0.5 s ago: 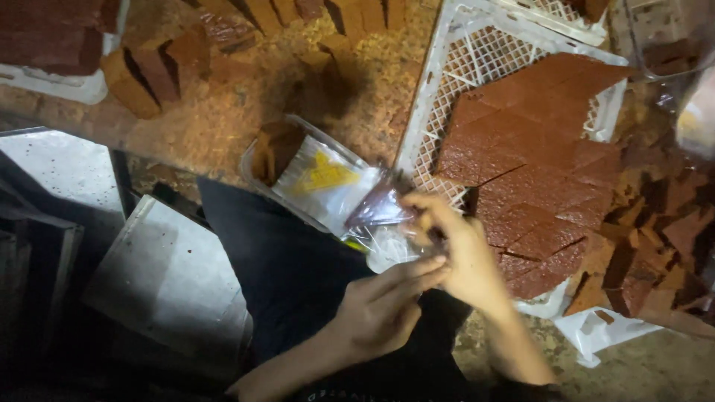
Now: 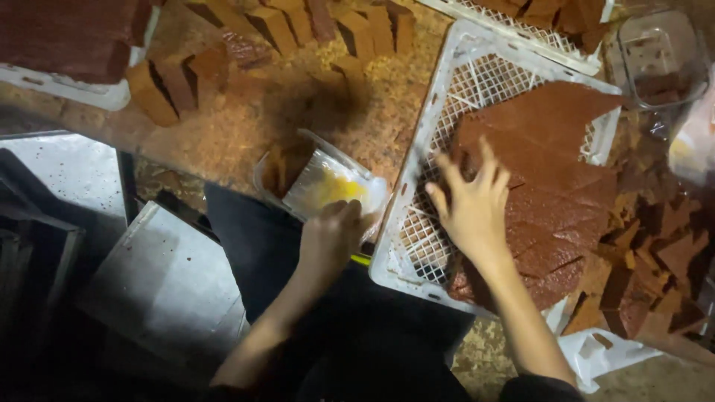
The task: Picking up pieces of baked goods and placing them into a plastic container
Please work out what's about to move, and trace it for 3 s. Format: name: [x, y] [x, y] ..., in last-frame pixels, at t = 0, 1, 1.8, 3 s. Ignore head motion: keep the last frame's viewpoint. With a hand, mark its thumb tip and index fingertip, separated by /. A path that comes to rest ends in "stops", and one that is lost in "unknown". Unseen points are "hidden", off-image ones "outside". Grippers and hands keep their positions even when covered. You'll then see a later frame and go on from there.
brown diamond-shaped cake piece: [478, 179] [505, 172] [406, 217] [623, 132]
clear plastic wrapper with yellow logo: [334, 190] [338, 179] [360, 148] [617, 126]
left hand: [370, 216]/[356, 220] [355, 214]/[376, 187] [386, 211]/[410, 182] [370, 204]/[367, 192]
right hand: [432, 184]/[443, 156] [513, 183]/[529, 174] [416, 239]/[408, 234] [541, 155]/[629, 139]

